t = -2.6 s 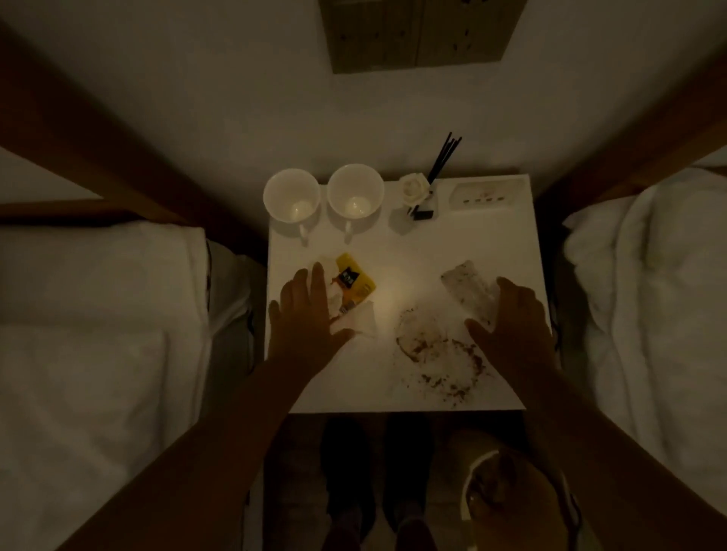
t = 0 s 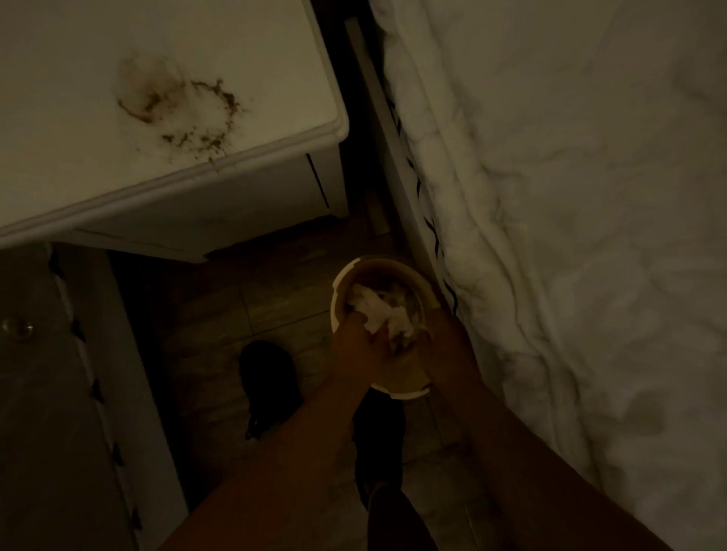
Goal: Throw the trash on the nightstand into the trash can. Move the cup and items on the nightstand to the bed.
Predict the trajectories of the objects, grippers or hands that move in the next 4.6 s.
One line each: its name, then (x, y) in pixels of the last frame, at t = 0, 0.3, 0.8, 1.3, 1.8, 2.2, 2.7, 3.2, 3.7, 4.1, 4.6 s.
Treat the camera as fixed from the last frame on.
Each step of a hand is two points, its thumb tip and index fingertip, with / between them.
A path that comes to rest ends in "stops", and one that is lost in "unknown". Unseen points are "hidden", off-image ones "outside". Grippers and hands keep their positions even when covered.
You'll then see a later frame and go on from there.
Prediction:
yellow wrapper with white tissue: (370, 308) (370, 359) hidden hidden hidden hidden hidden hidden hidden hidden hidden
stained white tissue: (401, 325) (409, 362) hidden hidden hidden hidden hidden hidden hidden hidden hidden
left hand: (390, 332)/(374, 320) (361, 361)/(358, 376) unknown

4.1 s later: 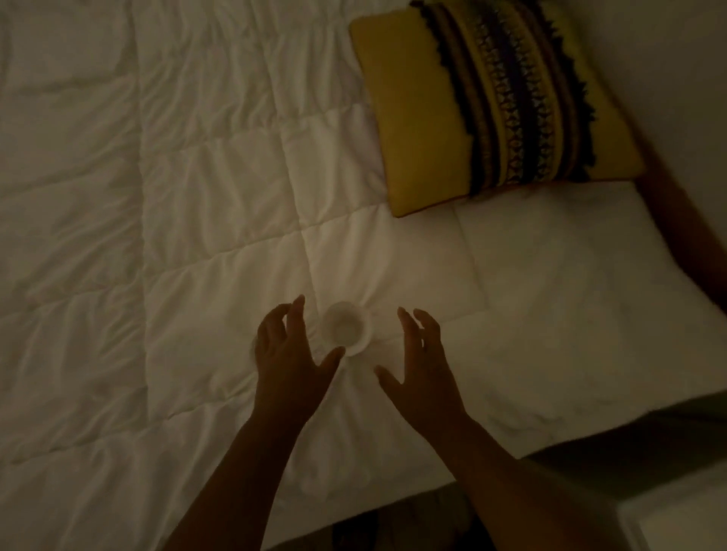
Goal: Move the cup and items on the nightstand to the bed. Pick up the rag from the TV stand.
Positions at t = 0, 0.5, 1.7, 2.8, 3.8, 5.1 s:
reed diffuser with white flower: outside outside outside (490, 326) (433, 312) (433, 312)
small white no-smoking sign: outside outside outside (599, 333) (557, 358) hidden
left hand: (345, 349)/(297, 298) (700, 458)/(688, 425) outside (515, 338)/(510, 309) (420, 440)/(397, 420) unknown
right hand: (372, 364)/(403, 307) outside outside (568, 352)/(577, 300) (469, 450)/(455, 404) unknown

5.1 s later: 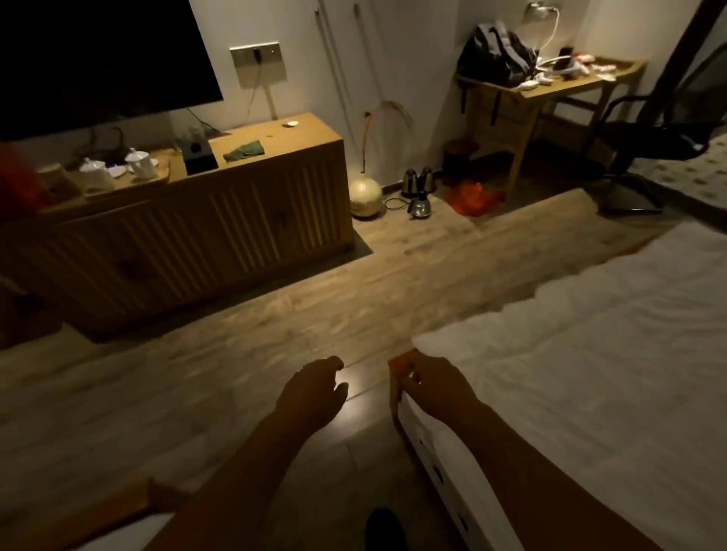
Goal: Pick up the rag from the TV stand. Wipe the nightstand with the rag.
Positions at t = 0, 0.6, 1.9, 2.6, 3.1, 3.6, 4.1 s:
dark green rag: (244, 151) (244, 151) (245, 152) (290, 154) (299, 238) (345, 449) outside
left hand: (347, 383)/(343, 364) (285, 204)/(283, 199) (243, 145)/(237, 144) (284, 145)/(283, 146) (293, 217)/(290, 215) (344, 423)/(350, 415) outside
right hand: (403, 377)/(406, 371) (310, 197)/(316, 195) (245, 143)/(245, 135) (286, 147)/(291, 146) (296, 227)/(301, 233) (330, 419)/(333, 447) outside

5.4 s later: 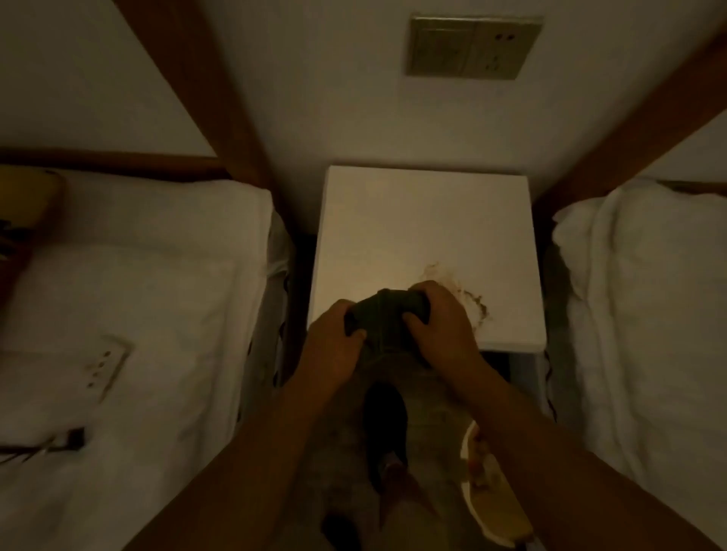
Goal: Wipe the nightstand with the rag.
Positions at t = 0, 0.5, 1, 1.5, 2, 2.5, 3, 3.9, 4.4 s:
dark green rag: (386, 318) (407, 245) (402, 265) (456, 308) (487, 341) (497, 333) (517, 336) (400, 296) (488, 342)
left hand: (361, 325)/(364, 312) (379, 245)/(380, 237) (351, 283)/(352, 258) (372, 284)/(356, 258) (373, 300)/(358, 270) (372, 309)/(356, 277) (371, 309)/(356, 279) (360, 332)/(349, 297) (352, 354)/(348, 315)
right hand: (407, 313)/(408, 297) (430, 230)/(435, 215) (371, 268)/(395, 237) (421, 324)/(450, 283) (483, 367)/(482, 324) (494, 360)/(496, 312) (514, 354)/(528, 306) (379, 325)/(378, 283) (482, 364)/(476, 323)

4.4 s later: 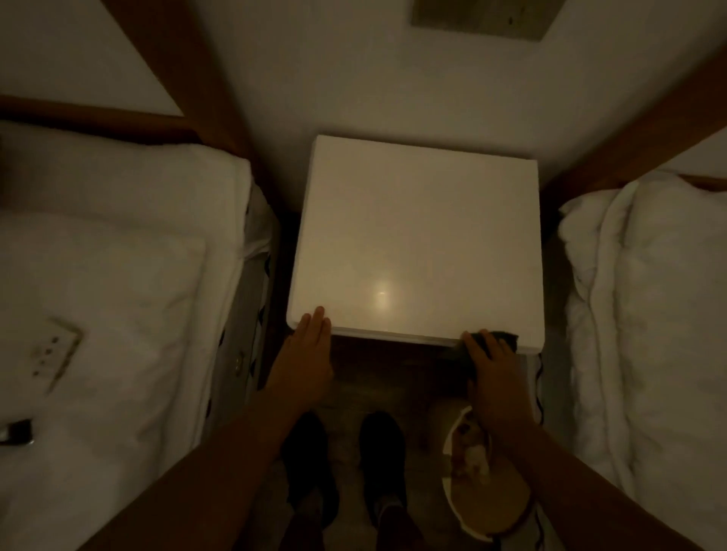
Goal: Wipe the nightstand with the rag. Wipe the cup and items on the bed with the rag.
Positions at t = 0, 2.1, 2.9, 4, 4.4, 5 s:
dark green rag: (483, 352) outside outside outside outside outside
left hand: (328, 360)/(325, 314) outside outside outside outside outside
right hand: (474, 376)/(470, 330) outside outside outside outside outside

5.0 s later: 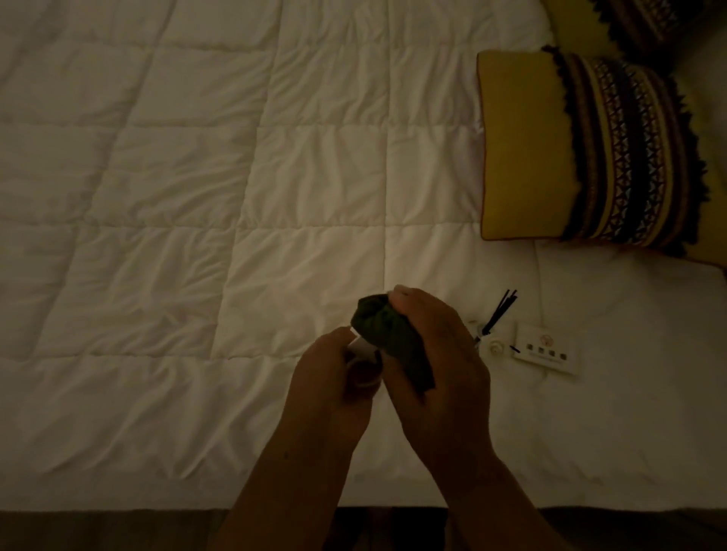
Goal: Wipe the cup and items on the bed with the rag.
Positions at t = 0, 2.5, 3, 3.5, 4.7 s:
white cup: (366, 344) (362, 325) stops
white cup: hidden (409, 327) (409, 335) (424, 338) (416, 390)
dark green rag: (393, 337) hidden (492, 402) (459, 366) (468, 393)
left hand: (361, 341)/(373, 344) (390, 339)/(400, 349) (395, 340)/(386, 341) (415, 362)/(429, 366) (390, 359)/(392, 365)

